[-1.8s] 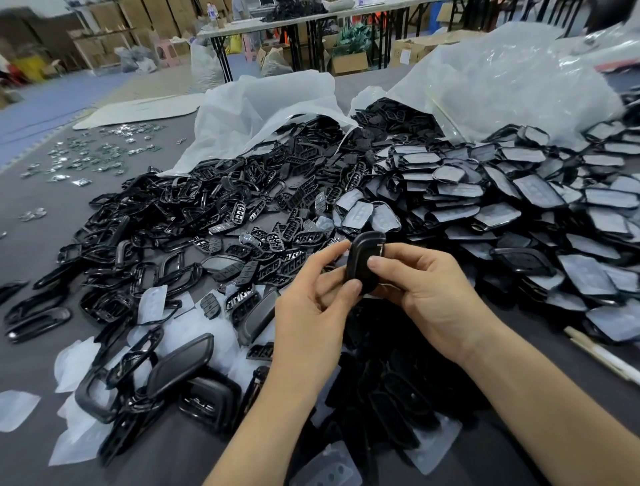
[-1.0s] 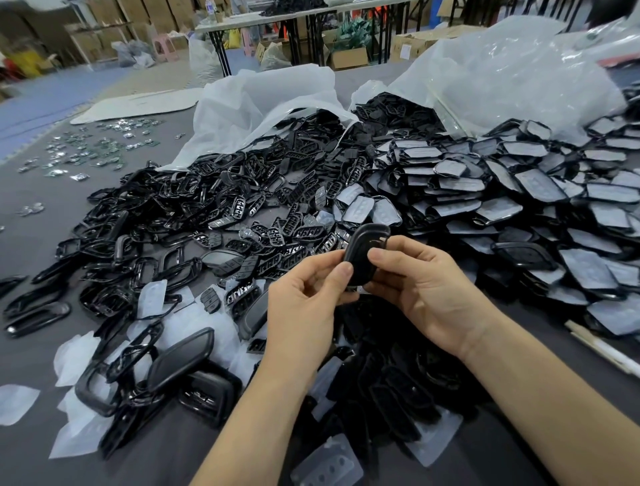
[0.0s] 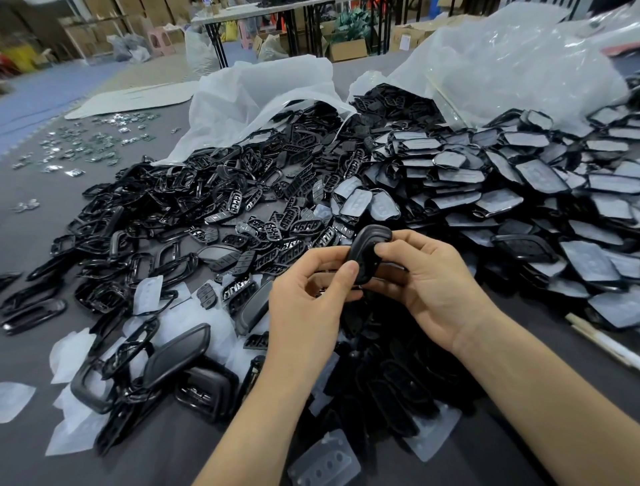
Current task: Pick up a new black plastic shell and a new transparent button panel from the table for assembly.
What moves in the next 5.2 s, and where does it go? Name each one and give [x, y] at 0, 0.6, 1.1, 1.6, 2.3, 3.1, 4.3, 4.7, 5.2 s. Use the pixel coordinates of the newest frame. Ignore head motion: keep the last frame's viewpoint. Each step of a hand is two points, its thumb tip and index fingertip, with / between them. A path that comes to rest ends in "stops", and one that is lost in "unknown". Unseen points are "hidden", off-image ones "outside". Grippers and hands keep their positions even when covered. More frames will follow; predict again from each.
black plastic key fob shell: [367, 253] [359, 247] [362, 242] [354, 244] [351, 249] [357, 255] [351, 258] [352, 252] [357, 257]
left hand: [354, 261]/[363, 251] [342, 256]/[350, 248] [347, 261]/[344, 241] [343, 256]/[351, 247] [353, 265]/[354, 256] [348, 257]/[363, 249] [336, 256]/[349, 257] [339, 251]/[354, 256] [338, 261]/[353, 249]
right hand: [369, 246]/[370, 241] [372, 249]/[374, 236] [374, 248]/[365, 230] [368, 250]/[365, 245] [366, 246]/[359, 239] [377, 238]/[359, 241] [364, 262]/[355, 256] [370, 252]/[380, 258] [376, 260]/[364, 242]

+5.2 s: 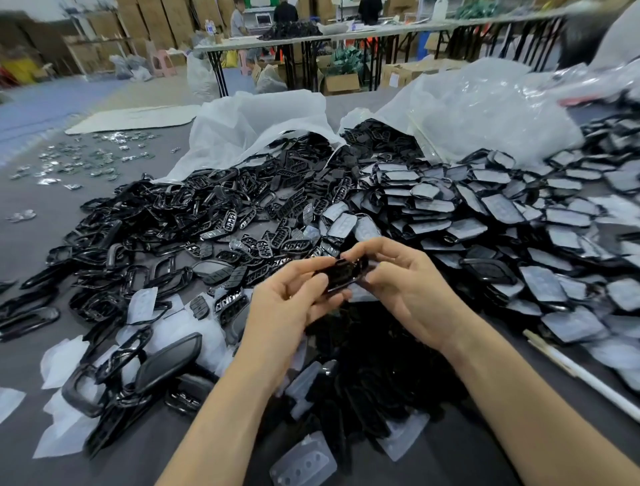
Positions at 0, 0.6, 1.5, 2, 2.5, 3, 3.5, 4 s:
left hand: [324, 277]/[338, 266] [327, 277]/[334, 270] [329, 282]/[335, 285] [334, 292]/[345, 274] [336, 292]/[343, 273] [330, 294]/[340, 280] [331, 291]/[335, 275] [324, 292]/[338, 273]
right hand: [358, 278]/[347, 261] [348, 270]/[352, 258] [340, 283]/[347, 272] [338, 287]/[342, 280] [346, 291]/[342, 275] [339, 289]/[338, 276] [345, 286]/[341, 273] [350, 287]/[343, 274]

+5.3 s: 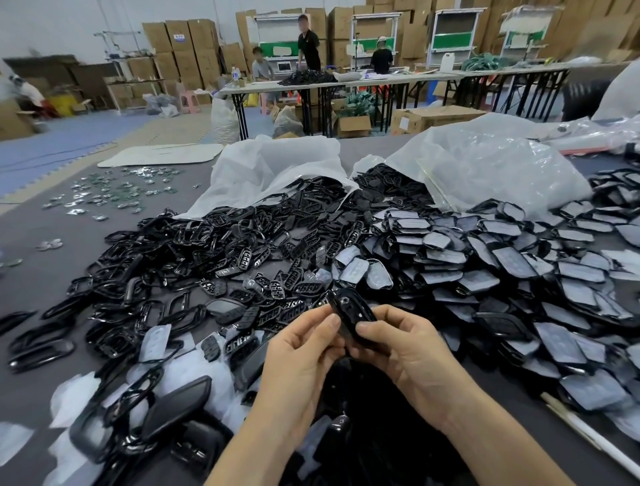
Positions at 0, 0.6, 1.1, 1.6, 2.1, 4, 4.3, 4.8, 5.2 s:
black plastic key fob shell: [355, 316] [360, 328] [355, 325] [353, 329] [350, 336] [343, 345] [341, 348] [329, 348] [311, 344]
transparent button panel: hidden hidden hidden hidden hidden [344, 295] [366, 323] [346, 326] [327, 321]
translucent button panel sheets: hidden hidden hidden hidden hidden [330, 304] [361, 318] [338, 318] [318, 317]
left hand: [340, 325]/[349, 310] [347, 327]/[358, 312] [354, 349]/[355, 332] [342, 332]/[358, 320] [345, 332]/[353, 338] [351, 335]/[356, 328] [349, 341]/[357, 296] [337, 341]/[359, 297] [319, 334]/[336, 299]
right hand: [354, 331]/[352, 322] [358, 327]/[348, 324] [350, 333]/[357, 334] [363, 318]/[366, 319] [358, 325]/[367, 329] [368, 284]/[367, 287] [378, 302]/[376, 299] [364, 311]/[358, 302] [329, 331]/[336, 309]

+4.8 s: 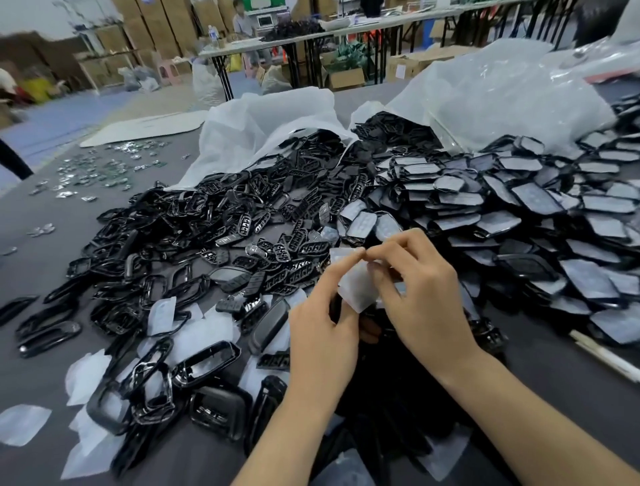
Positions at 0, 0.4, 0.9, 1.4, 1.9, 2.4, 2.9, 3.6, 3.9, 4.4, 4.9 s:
black plastic key fob shell: [342, 305] [322, 303] [322, 305] [323, 302] [321, 301] [326, 301] [268, 292] [349, 286] [354, 288] [362, 283] [370, 274]
transparent button panel: [358, 282] [337, 278] [336, 282] [348, 275] [346, 274] [355, 281] [363, 302] [394, 285] [402, 281] [415, 273] hidden
translucent button panel sheets: [349, 273] [329, 272] [329, 276] [337, 272] [337, 270] [342, 269] [279, 261] [235, 297] stops
left hand: [350, 298]/[369, 248] [329, 292]/[345, 253] [331, 296]/[349, 261] [337, 286]/[353, 261] [336, 284]/[355, 268] [343, 280]/[360, 265] [279, 270]/[281, 255] [349, 276]/[301, 222] [359, 277]/[327, 223] [356, 284]/[370, 265] [350, 274]/[366, 274]
right hand: [375, 264]/[368, 256] [340, 288]/[345, 264] [350, 287]/[345, 274] [368, 264]/[373, 267] [360, 271]/[370, 265] [365, 277]/[341, 278] [368, 280]/[325, 246] [393, 279]/[375, 270] [360, 270]/[366, 278] [373, 267]/[379, 276] [386, 256]/[391, 276]

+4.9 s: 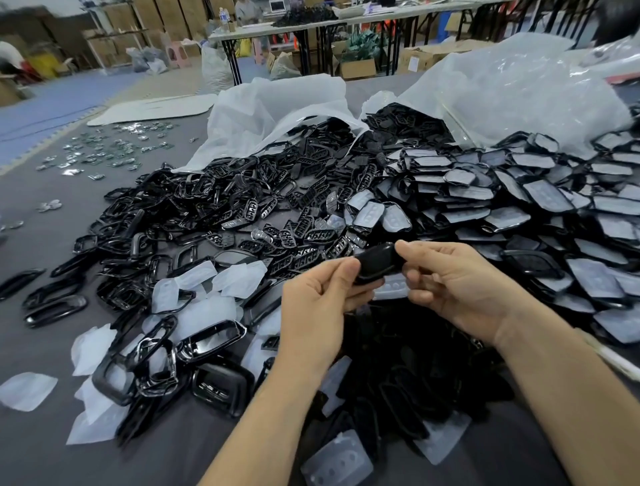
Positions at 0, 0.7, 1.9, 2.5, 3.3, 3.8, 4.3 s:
black plastic key fob shell: [377, 262] [384, 246] [370, 242] [376, 240] [377, 244] [360, 242] [331, 252]
transparent button panel: hidden hidden [431, 269] [434, 282] [424, 296] [418, 300] [409, 270]
left hand: [357, 261]/[373, 261] [365, 261]/[385, 253] [349, 252]/[369, 247] [354, 252]/[375, 249] [357, 256]/[378, 247] [337, 246]/[356, 244] [306, 240]/[344, 232]
right hand: [394, 244]/[398, 263] [412, 221]/[414, 242] [397, 233]/[411, 248] [407, 225]/[409, 241] [398, 234]/[403, 254] [387, 248]/[380, 252] [358, 267]/[357, 266]

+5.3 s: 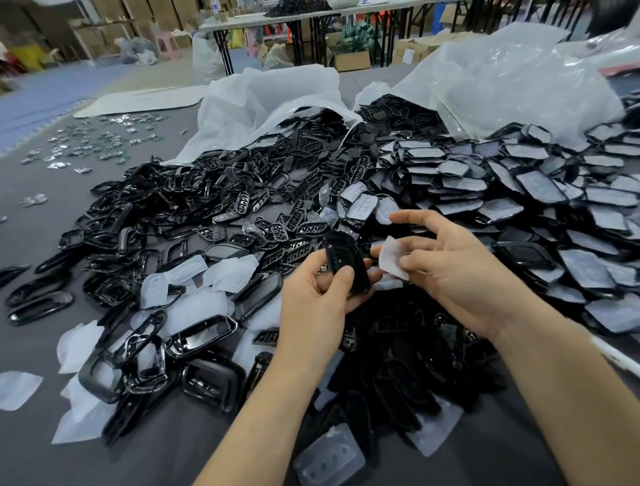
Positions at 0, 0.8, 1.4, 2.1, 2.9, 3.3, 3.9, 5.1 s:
black plastic key fob shell: [346, 262] [355, 265] [355, 273] [355, 273] [363, 272] [361, 271] [347, 266] [360, 265]
transparent button panel: [393, 258] [388, 248] [389, 246] [358, 268] [364, 270] [363, 269] [378, 250] [366, 265]
left hand: [350, 265]/[364, 254] [356, 270]/[371, 259] [335, 272]/[360, 252] [343, 283]/[369, 252] [352, 268]/[373, 251] [353, 272]/[369, 245] [340, 270]/[354, 241] [355, 283]/[371, 241]
right hand: [397, 266]/[381, 221] [391, 236]/[396, 225] [394, 233]/[402, 226] [368, 256]/[374, 254] [371, 260]/[380, 255] [369, 252]/[370, 244] [385, 231]/[392, 230] [368, 247]/[372, 245]

